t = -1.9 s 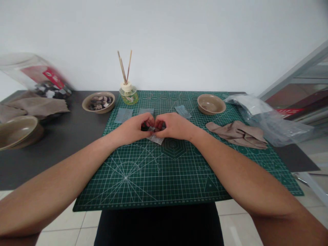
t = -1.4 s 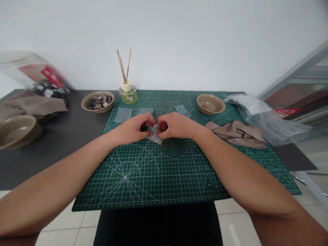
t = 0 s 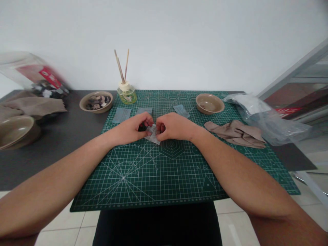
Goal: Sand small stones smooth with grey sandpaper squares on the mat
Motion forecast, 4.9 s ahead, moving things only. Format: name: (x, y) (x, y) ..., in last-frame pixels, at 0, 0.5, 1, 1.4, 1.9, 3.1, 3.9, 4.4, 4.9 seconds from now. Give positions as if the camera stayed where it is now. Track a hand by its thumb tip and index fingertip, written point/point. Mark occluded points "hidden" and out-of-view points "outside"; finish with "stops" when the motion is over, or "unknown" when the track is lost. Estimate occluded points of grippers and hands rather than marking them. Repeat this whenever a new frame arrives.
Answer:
grey-brown sandpaper square: (153, 135) (153, 136) (154, 137) (154, 136) (153, 136) (153, 136) (153, 136) (154, 137) (160, 132)
left hand: (152, 134)/(152, 126) (152, 134)/(151, 126) (151, 134)/(151, 127) (151, 134)/(152, 127) (151, 134)/(152, 127) (149, 132)/(152, 128) (149, 131)/(151, 129) (150, 134)/(149, 131) (154, 140)/(156, 136)

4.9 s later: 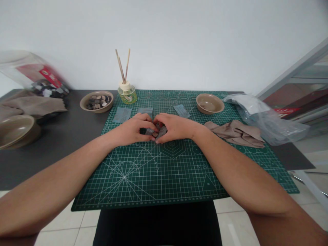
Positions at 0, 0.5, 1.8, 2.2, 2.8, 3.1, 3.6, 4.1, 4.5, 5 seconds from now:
grey-brown sandpaper square: (160, 132) (158, 131) (161, 97) (162, 101) (157, 112) (158, 114) (155, 112) stops
left hand: (154, 140)/(156, 136) (152, 130)/(150, 127) unknown
right hand: (158, 143)/(156, 129) (158, 141)/(151, 124) (161, 102)/(164, 104) (166, 102)/(157, 98) (162, 116)/(157, 113) (158, 120)/(157, 112) (151, 125)/(149, 114) (151, 125)/(148, 116) (150, 125)/(147, 118) (152, 118)/(153, 103)

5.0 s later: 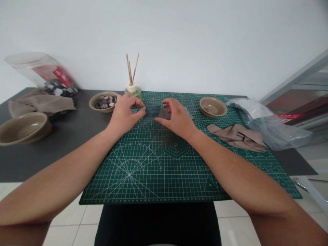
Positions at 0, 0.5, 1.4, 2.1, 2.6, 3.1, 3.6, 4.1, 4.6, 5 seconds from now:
blue-grey sandpaper square: (153, 111) (155, 119) (160, 111) (160, 115) (154, 117) (155, 117) (155, 119) (155, 118) (154, 120) (155, 117)
left hand: (143, 109)/(142, 111) (147, 112)/(145, 114) (149, 115)/(149, 111) (155, 119)/(150, 116) (153, 118)/(147, 116) stops
right hand: (156, 119)/(158, 105) (156, 127)/(149, 112) (158, 112)/(156, 114) (159, 116)/(150, 113) (156, 120)/(143, 111) (156, 120)/(145, 110) (157, 120)/(146, 111) (157, 119)/(147, 109) (157, 121)/(144, 109) (158, 119)/(146, 107)

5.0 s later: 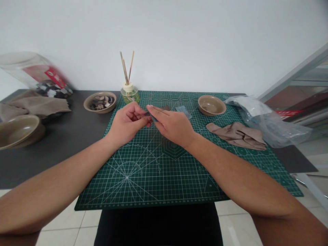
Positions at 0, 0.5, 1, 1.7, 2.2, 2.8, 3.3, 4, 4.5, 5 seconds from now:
blue-grey sandpaper square: (153, 118) (151, 118) (150, 118) (150, 119) (152, 116) (151, 117) (151, 118) (151, 118) (158, 117) (160, 114)
left hand: (151, 120)/(142, 118) (149, 120)/(142, 119) (151, 120)/(142, 118) (153, 118)/(141, 117) (151, 117)/(140, 114) (152, 118)/(140, 114) (151, 118)/(141, 117) (151, 117)/(142, 116) (149, 116)/(141, 113) (153, 118)/(146, 110)
right hand: (156, 119)/(144, 107) (155, 120)/(142, 108) (155, 120)/(142, 108) (155, 120)/(142, 107) (157, 119)/(143, 106) (156, 119)/(143, 106) (155, 120)/(142, 108) (155, 120)/(143, 108) (158, 117)/(147, 107) (158, 115)/(150, 111)

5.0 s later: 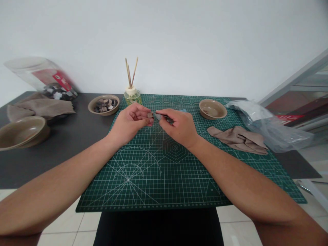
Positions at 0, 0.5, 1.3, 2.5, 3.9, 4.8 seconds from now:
left hand: (155, 121)/(148, 113) (157, 123)/(150, 116) (159, 125)/(151, 120) (157, 127)/(150, 121) (158, 127)/(150, 120) (157, 125)/(148, 118)
right hand: (160, 118)/(152, 114) (156, 119)/(152, 118) (150, 120)/(157, 121) (150, 123)/(156, 121) (150, 124)/(156, 122) (150, 119)/(155, 122)

